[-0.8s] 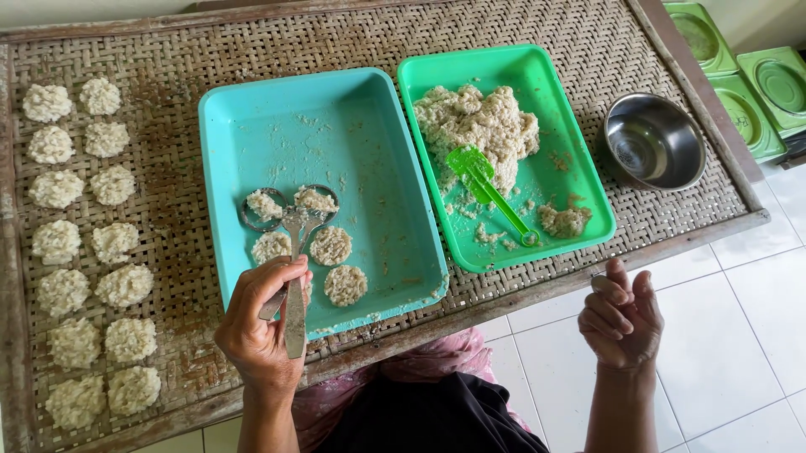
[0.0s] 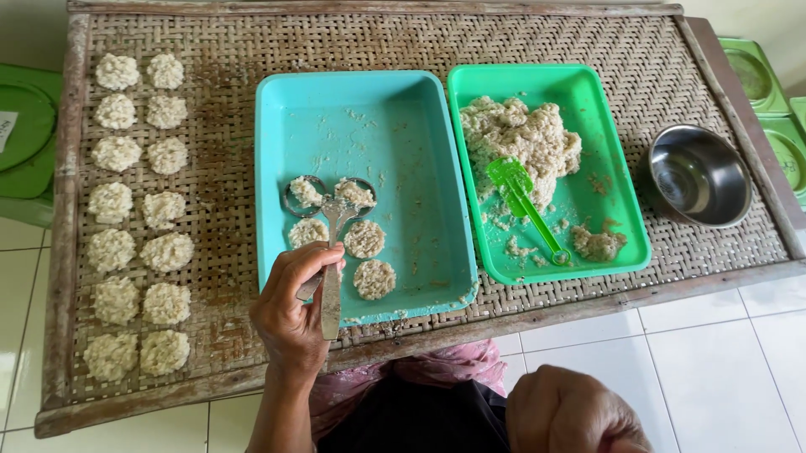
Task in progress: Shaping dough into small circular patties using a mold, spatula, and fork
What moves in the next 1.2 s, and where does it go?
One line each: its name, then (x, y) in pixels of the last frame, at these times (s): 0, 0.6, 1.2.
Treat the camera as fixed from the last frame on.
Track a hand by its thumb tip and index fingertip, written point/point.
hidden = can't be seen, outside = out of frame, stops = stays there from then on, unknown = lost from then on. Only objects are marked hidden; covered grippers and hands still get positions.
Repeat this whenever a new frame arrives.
right hand: (636, 407)/outside (543, 303)/(520, 293) (579, 299)/(555, 281)

